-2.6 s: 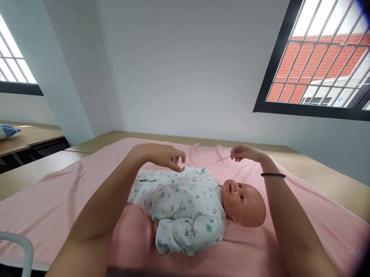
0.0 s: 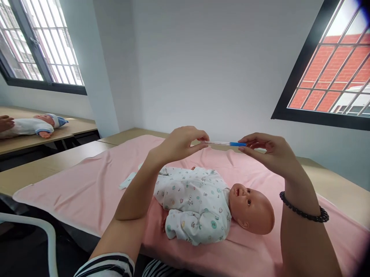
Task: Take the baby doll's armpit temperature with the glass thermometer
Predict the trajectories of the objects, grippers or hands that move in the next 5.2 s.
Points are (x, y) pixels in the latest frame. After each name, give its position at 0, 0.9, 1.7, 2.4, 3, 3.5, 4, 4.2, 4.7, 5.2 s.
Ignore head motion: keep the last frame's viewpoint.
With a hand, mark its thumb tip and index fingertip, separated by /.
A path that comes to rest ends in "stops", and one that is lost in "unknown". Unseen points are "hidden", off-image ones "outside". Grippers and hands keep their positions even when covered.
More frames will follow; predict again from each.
glass thermometer with blue end: (225, 143) (226, 144) (228, 141) (248, 148) (250, 174) (250, 175) (250, 175) (251, 174) outside (246, 129)
left hand: (207, 143)/(207, 144) (205, 145)/(207, 149) (206, 139)/(210, 141) (203, 136)/(202, 136) (190, 124)/(187, 128) (191, 125)/(187, 129) (189, 126)/(187, 131) (189, 127)/(187, 132) (186, 124)/(185, 130) (202, 130)/(204, 119)
right hand: (239, 148)/(239, 144) (239, 150)/(238, 146) (241, 145)/(237, 143) (254, 145)/(253, 147) (254, 171)/(255, 169) (254, 171)/(254, 172) unknown

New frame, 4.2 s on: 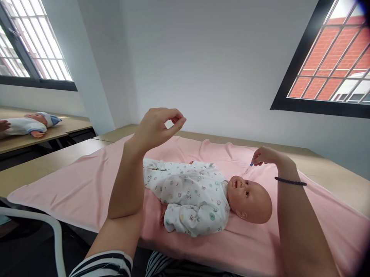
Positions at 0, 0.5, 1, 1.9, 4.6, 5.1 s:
glass thermometer with blue end: (249, 167) outside (244, 120) (232, 129) (266, 193) (266, 193)
left hand: (183, 120)/(182, 126) (180, 118)/(179, 124) (197, 123)/(199, 111) (200, 128)/(199, 124) unknown
right hand: (256, 163)/(255, 165) (356, 123)/(361, 123) (264, 122)/(263, 119) (260, 130)/(260, 126) (238, 258)/(231, 241) (234, 238)/(229, 222)

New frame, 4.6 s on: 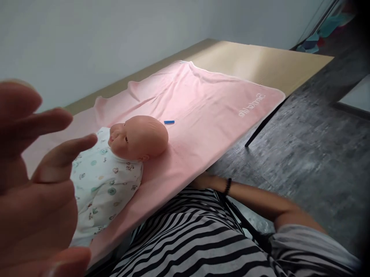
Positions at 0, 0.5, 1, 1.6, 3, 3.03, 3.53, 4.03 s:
glass thermometer with blue end: (165, 122) (165, 122) (165, 122) (165, 122) (43, 120) (41, 121) (39, 125) (50, 127)
right hand: (183, 182)/(175, 177) (173, 176)/(166, 167) (188, 194)/(185, 193) (43, 218)/(46, 195) (20, 121)/(19, 116) (17, 124)/(15, 119) (1, 133)/outside (8, 137)/outside

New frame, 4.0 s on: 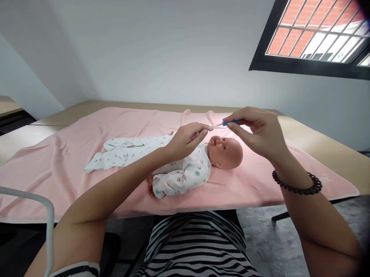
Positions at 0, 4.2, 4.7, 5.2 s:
glass thermometer with blue end: (222, 125) (242, 161) stops
right hand: (229, 125)/(223, 122) (190, 140)/(190, 137) (224, 138)/(212, 127) unknown

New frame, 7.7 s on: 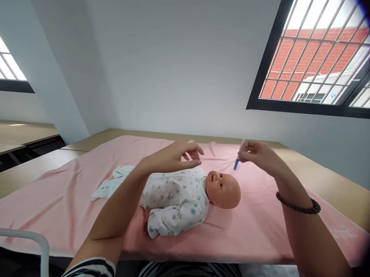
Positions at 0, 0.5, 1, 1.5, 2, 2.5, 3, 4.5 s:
glass thermometer with blue end: (239, 155) (194, 128) (198, 134) (195, 137) (235, 128) (217, 141) (213, 149) (196, 126)
left hand: (201, 165)/(205, 158) (187, 132)/(192, 130) (194, 138)/(195, 136) (192, 138)/(193, 140) (184, 126)/(172, 100) (171, 120)/(166, 102) (160, 114)/(158, 106) (180, 133)/(180, 129)
right hand: (237, 156)/(240, 158) (211, 128)/(215, 122) (211, 135)/(214, 134) (208, 141)/(208, 140) (235, 134)/(236, 134) (228, 142)/(232, 144) (224, 143)/(226, 144) (215, 127)/(220, 128)

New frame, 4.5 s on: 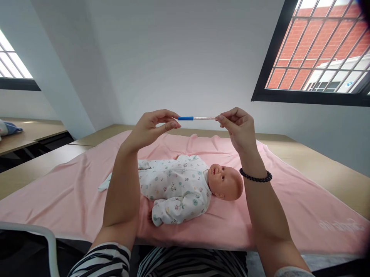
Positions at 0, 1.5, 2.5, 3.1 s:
glass thermometer with blue end: (197, 118) (217, 162) hidden hidden
left hand: (180, 124)/(181, 121) (198, 175)/(199, 173) (197, 175)/(197, 173) (196, 178)/(194, 177)
right hand: (217, 118)/(222, 118) (227, 157)/(225, 152) (205, 171)/(205, 177) (207, 175)/(206, 181)

